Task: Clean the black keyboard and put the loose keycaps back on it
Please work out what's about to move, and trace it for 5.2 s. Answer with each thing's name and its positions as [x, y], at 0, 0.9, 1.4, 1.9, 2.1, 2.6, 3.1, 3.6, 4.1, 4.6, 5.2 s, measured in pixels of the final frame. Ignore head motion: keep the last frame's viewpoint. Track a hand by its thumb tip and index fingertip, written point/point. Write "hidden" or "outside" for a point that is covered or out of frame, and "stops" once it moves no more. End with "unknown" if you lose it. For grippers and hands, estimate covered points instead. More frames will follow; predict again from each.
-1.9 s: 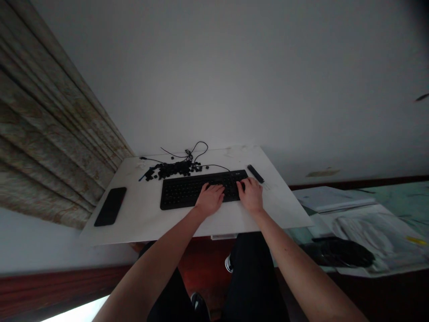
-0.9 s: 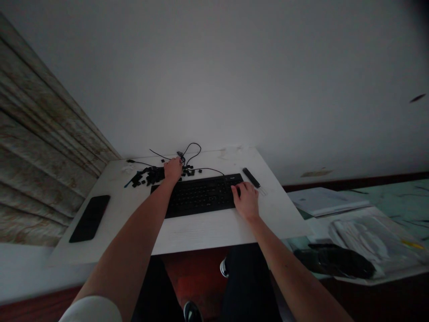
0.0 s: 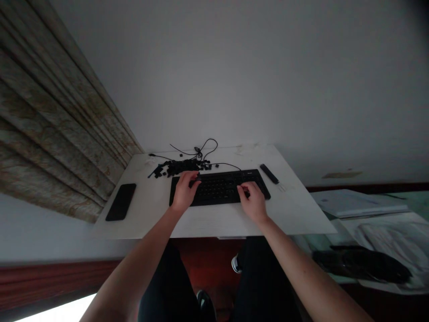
black keycap: [196, 179] [193, 203] [174, 188] stops
left hand: [198, 181]/[198, 174] [191, 205]/[194, 197] [164, 190]/[168, 187] [168, 189]/[171, 187] stops
right hand: [239, 187]/[239, 189] [195, 203]/[196, 205] [174, 188]/[174, 189] stops

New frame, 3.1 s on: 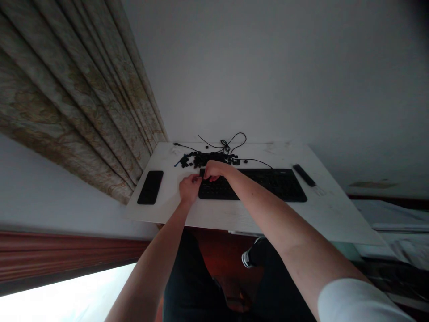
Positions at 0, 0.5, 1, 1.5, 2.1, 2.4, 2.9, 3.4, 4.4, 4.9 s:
black keycap: hidden hidden hidden hidden hidden hidden hidden hidden [208, 164] [232, 183]
left hand: [200, 178]/[199, 176] [197, 178]/[199, 176] [197, 178]/[199, 176] [198, 178]/[199, 176] [200, 178]/[200, 178] [201, 178]/[200, 178] [200, 177]/[200, 179] [203, 178]/[200, 177] [212, 167]/[210, 155] [235, 188]/[235, 176]
right hand: [203, 181]/[204, 180] [203, 180]/[204, 179] [203, 180]/[204, 179] [203, 180]/[205, 180] [204, 181]/[205, 180] [203, 182]/[208, 180] [222, 170]/[223, 172] [244, 185]/[244, 186] [248, 183]/[246, 185] [251, 185]/[247, 185]

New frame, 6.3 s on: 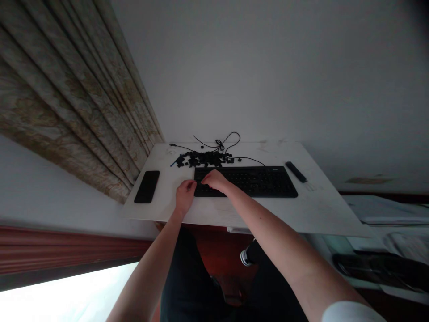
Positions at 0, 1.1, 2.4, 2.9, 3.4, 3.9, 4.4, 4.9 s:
left hand: [194, 183]/[196, 182] [194, 182]/[196, 183] [195, 184]/[197, 184] [195, 184]/[196, 178] [192, 183]/[195, 180] [198, 184]/[197, 179] [187, 167]/[186, 161] [185, 162]/[184, 159]
right hand: [201, 183]/[201, 184] [201, 185]/[202, 185] [200, 188]/[203, 184] [201, 188]/[203, 184] [210, 175]/[208, 176] [240, 184]/[239, 186] stops

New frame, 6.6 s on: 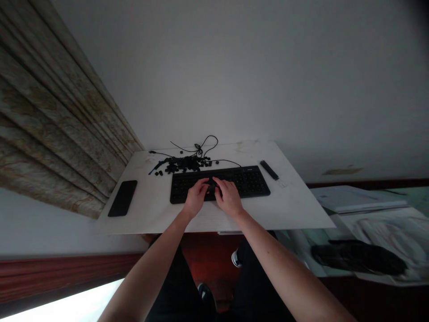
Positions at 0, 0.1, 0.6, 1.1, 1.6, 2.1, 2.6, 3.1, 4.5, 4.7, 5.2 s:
black keycap: [210, 182] [210, 182] [214, 186] [250, 181] [236, 184] [235, 185] [232, 186] [231, 186] [230, 186] [230, 186] hidden
left hand: [207, 187]/[209, 180] [207, 187]/[208, 180] [200, 186]/[203, 181] [207, 197]/[217, 190] [224, 184]/[226, 185] [225, 185]/[225, 186] [225, 186]/[225, 187] [226, 186]/[224, 187] [228, 186]/[224, 186] [227, 186]/[224, 186] [221, 191]/[223, 190]
right hand: [217, 189]/[212, 180] [217, 190]/[211, 181] [215, 188]/[213, 187] [248, 179]/[247, 179] [234, 185]/[234, 185] [234, 186]/[233, 186] [233, 187]/[232, 187] [231, 188]/[235, 188] [233, 185]/[237, 187] [233, 185]/[236, 187] [227, 191]/[227, 190]

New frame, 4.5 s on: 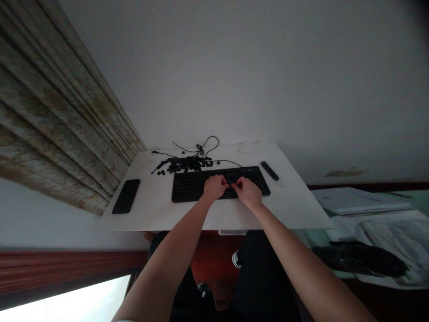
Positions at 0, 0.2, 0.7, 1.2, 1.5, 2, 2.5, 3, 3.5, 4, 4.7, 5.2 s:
black keycap: hidden hidden hidden hidden hidden [161, 163] [168, 167] [208, 185] [228, 187] [272, 185] [266, 183] [264, 184]
left hand: [228, 186]/[225, 185] [227, 186]/[224, 186] [222, 190]/[223, 190] [163, 177]/[166, 173] [155, 171]/[155, 166] [160, 168]/[162, 167] [168, 164]/[168, 163] [211, 183]/[208, 181] [228, 187]/[229, 185] [238, 195]/[247, 194] [261, 198]/[262, 191] [260, 197]/[261, 191]
right hand: [233, 185]/[237, 187] [234, 185]/[236, 187] [227, 191]/[227, 189] [225, 192]/[225, 191] [225, 191]/[226, 188] [226, 189]/[227, 189] [227, 189]/[227, 189] [227, 191]/[226, 187] [230, 190]/[228, 188] [271, 184]/[269, 184] [265, 186]/[264, 185] [262, 186]/[265, 181]

